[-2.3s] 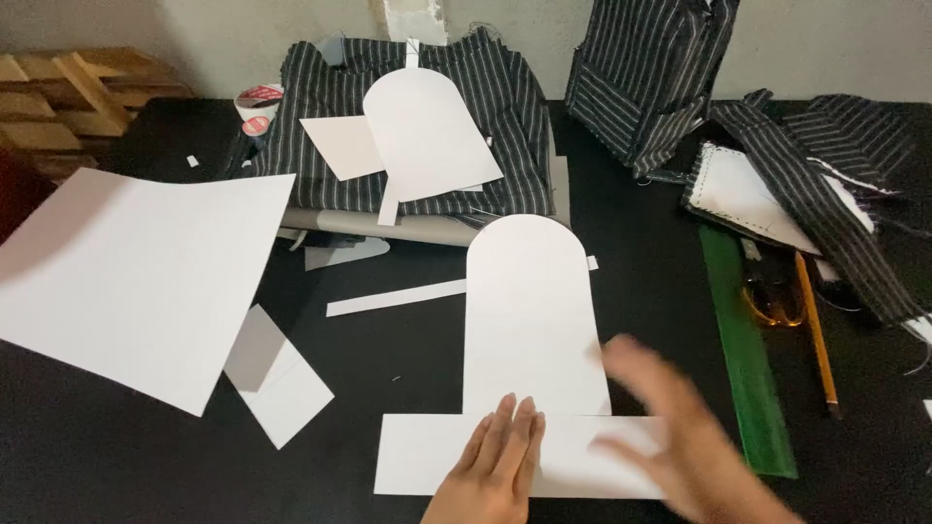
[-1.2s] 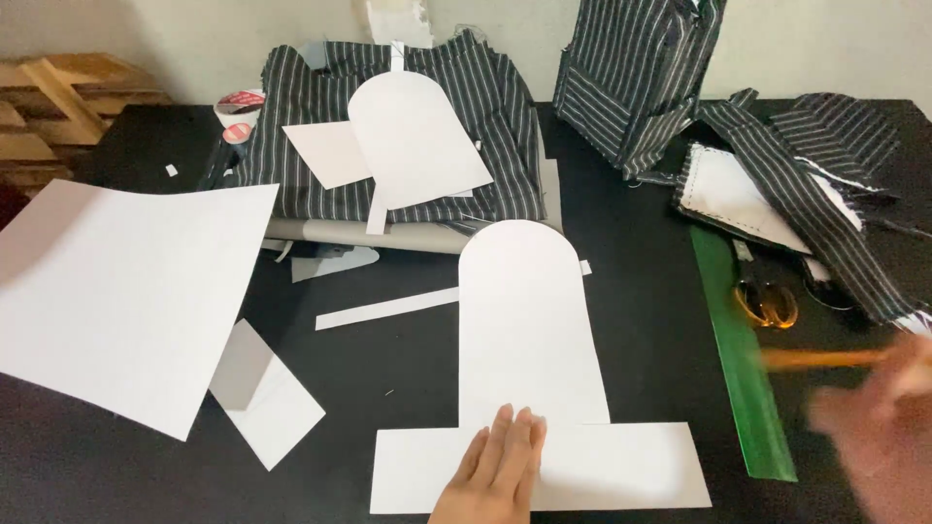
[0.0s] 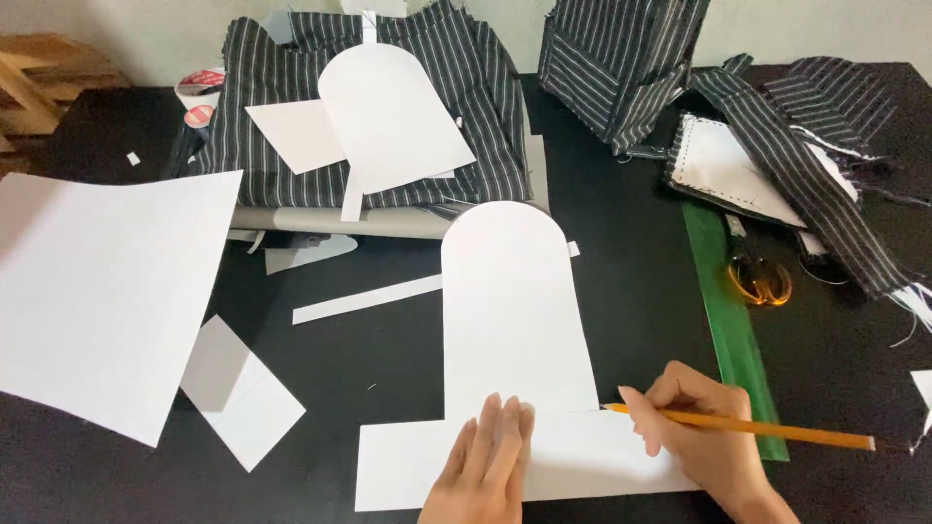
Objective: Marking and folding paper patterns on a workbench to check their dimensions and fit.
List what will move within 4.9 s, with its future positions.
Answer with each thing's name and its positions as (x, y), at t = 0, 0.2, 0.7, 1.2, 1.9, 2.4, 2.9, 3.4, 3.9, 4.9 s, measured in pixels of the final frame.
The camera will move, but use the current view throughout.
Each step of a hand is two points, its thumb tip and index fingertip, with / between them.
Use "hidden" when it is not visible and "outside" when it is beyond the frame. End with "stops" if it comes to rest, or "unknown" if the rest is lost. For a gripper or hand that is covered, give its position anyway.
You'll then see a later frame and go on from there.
yellow pencil: (746, 426) (743, 422) (740, 417) (738, 414) (593, 401) (541, 390) (541, 390) (541, 393) (669, 357) (673, 325)
left hand: (521, 453)/(526, 409) (519, 452)/(524, 407) (517, 451)/(524, 408) (517, 450)/(524, 407) (510, 457)/(521, 419) (525, 455)/(522, 420) (518, 448)/(520, 422) (519, 449)/(522, 421) (525, 489)/(528, 397) (439, 523)/(408, 430)
right hand: (627, 396)/(660, 440) (626, 398)/(665, 440) (624, 397)/(659, 436) (623, 394)/(661, 427) (497, 401)/(518, 398) (463, 396)/(492, 407) (465, 401)/(498, 409) (464, 400)/(496, 411) (572, 315)/(581, 310) (642, 489)/(624, 405)

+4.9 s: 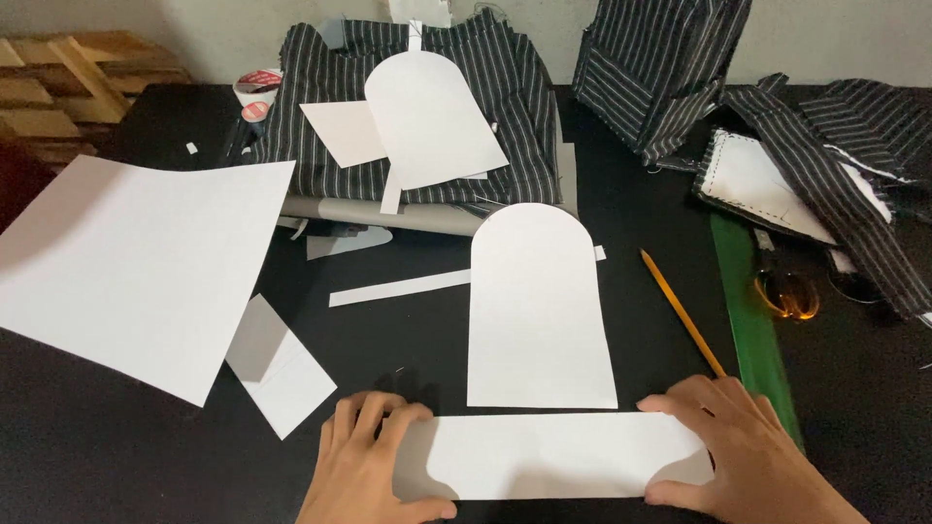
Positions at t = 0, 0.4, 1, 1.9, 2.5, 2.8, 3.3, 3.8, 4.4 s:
wide white rectangular paper strip: (553, 456) (556, 460) (536, 442) (540, 393) (540, 418) (542, 418) (550, 418) (540, 423) (543, 422)
left hand: (453, 510)/(428, 418) (451, 504)/(431, 419) (444, 427)/(401, 328) (537, 361)/(502, 283) (532, 368)/(525, 335) (534, 367)/(532, 338) (525, 357)/(518, 338) (530, 362)/(526, 361) (528, 354)/(523, 373)
right hand: (655, 496)/(641, 411) (663, 493)/(644, 422) (511, 423)/(497, 387) (553, 343)/(534, 336) (552, 362)/(537, 346) (555, 363)/(567, 308) (556, 360)/(555, 344) (550, 366)/(544, 353) (554, 351)/(552, 363)

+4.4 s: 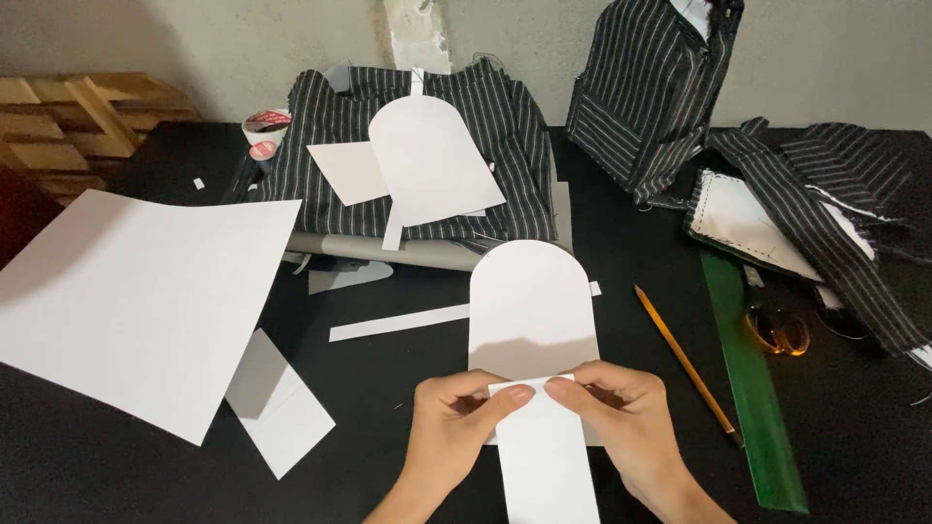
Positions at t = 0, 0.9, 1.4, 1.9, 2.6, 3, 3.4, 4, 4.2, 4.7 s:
wide white rectangular paper strip: (543, 458) (558, 442) (543, 463) (542, 468) (554, 466) (541, 440) (520, 440) (556, 445) (548, 441) (544, 453)
left hand: (528, 390)/(523, 409) (531, 405)/(530, 418) (522, 392)/(523, 394) (530, 402)/(528, 409) (526, 398)/(524, 403) (489, 364)/(490, 376) (497, 366)/(499, 357) (499, 362)/(501, 347) (505, 376)/(477, 309) (495, 392)/(524, 400)
right hand: (553, 386)/(552, 398) (573, 365)/(568, 371) (547, 396)/(545, 399) (542, 403)/(537, 407) (547, 401)/(557, 422) (545, 390)/(576, 398) (542, 393)/(548, 381) (559, 378)/(546, 379) (550, 387)/(535, 377) (557, 385)/(535, 372)

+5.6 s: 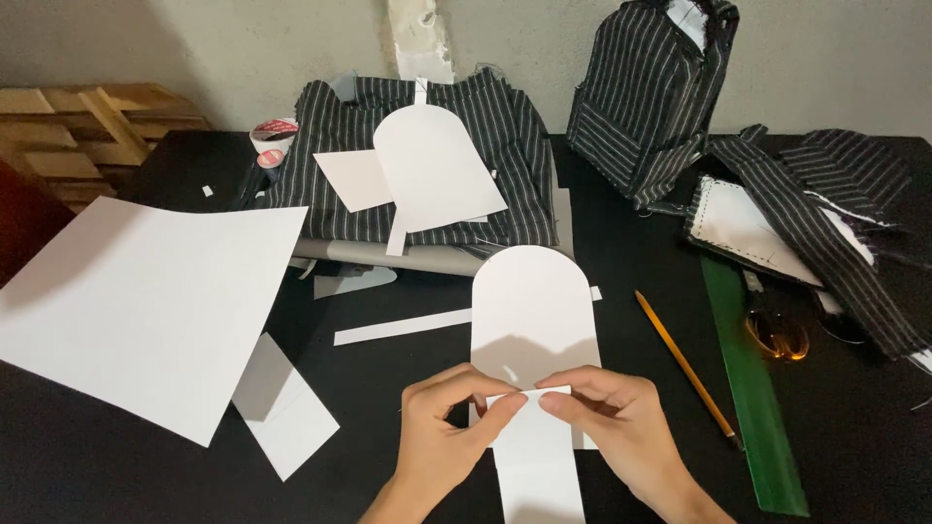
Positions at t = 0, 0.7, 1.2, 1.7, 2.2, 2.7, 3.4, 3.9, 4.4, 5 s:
wide white rectangular paper strip: (534, 463) (536, 471) (531, 471) (529, 468) (557, 455) (502, 414) (548, 343) (554, 420) (540, 434) (549, 456)
left hand: (523, 397)/(520, 400) (533, 405)/(528, 418) (529, 405)/(527, 414) (524, 398)/(527, 398) (520, 443)/(543, 360) (448, 344)/(453, 346) (399, 329)/(404, 313) (535, 382)/(532, 376) (532, 399)/(514, 328) (535, 400)/(517, 371)
right hand: (545, 401)/(534, 388) (542, 402)/(544, 416) (540, 407)/(532, 410) (546, 404)/(537, 402) (566, 377)/(553, 372) (531, 491)/(496, 442) (654, 318)/(646, 306) (577, 376)/(563, 338) (562, 396)/(542, 371) (561, 399)/(569, 353)

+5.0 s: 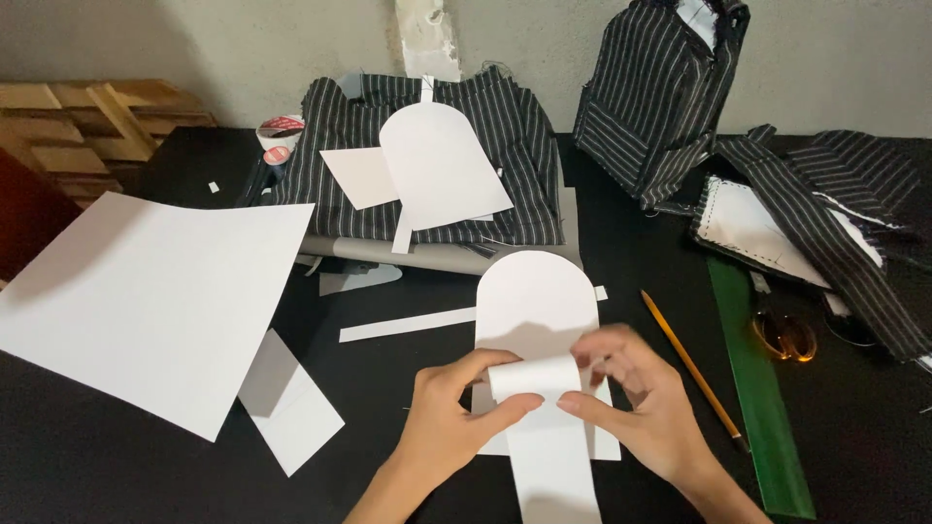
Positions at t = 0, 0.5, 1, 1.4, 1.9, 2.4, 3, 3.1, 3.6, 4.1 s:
left hand: (536, 401)/(519, 372) (532, 388)/(526, 371) (537, 393)/(531, 390) (537, 394)/(527, 393) (538, 393)/(532, 392) (536, 394)/(528, 389) (527, 383)/(529, 380) (526, 382)/(527, 381) (534, 389)/(531, 388) (542, 395)/(542, 398)
right hand: (563, 400)/(571, 354) (566, 390)/(558, 363) (563, 392)/(557, 373) (564, 390)/(555, 381) (564, 389)/(554, 376) (561, 390)/(554, 376) (559, 392)/(554, 381) (559, 391)/(554, 380) (558, 394)/(552, 380) (552, 397)/(545, 403)

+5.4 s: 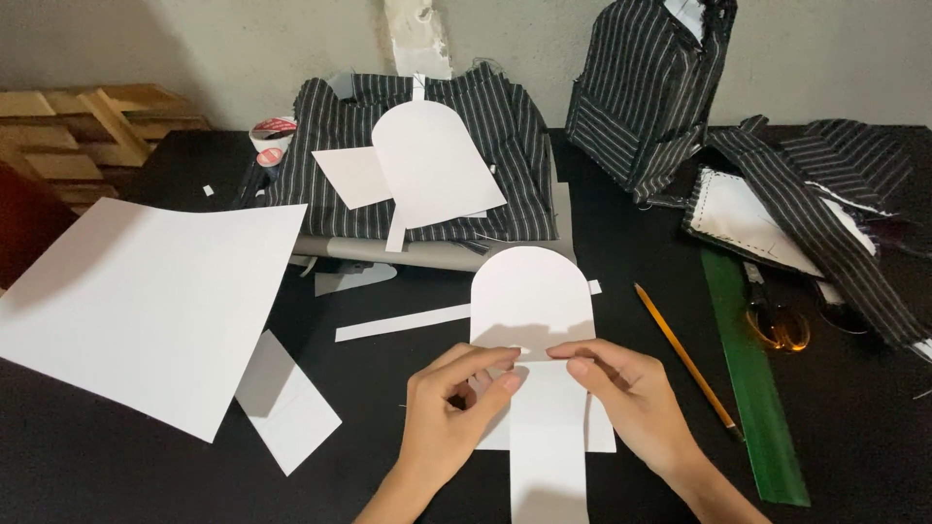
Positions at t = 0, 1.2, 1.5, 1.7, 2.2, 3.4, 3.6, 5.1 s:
wide white rectangular paper strip: (548, 448) (552, 453) (550, 457) (550, 457) (559, 459) (560, 468) (566, 469) (550, 453)
left hand: (516, 376)/(522, 359) (482, 383)/(510, 351) (525, 388)/(522, 385) (526, 389)/(519, 397) (532, 398)/(523, 398) (532, 403)/(526, 407) (531, 408)/(528, 410) (536, 407)/(496, 313)
right hand: (573, 362)/(549, 358) (554, 391)/(546, 354) (551, 394)/(546, 374) (552, 391)/(545, 377) (551, 388)/(544, 390) (537, 401)/(531, 404) (538, 405)/(535, 406) (546, 409)/(523, 392)

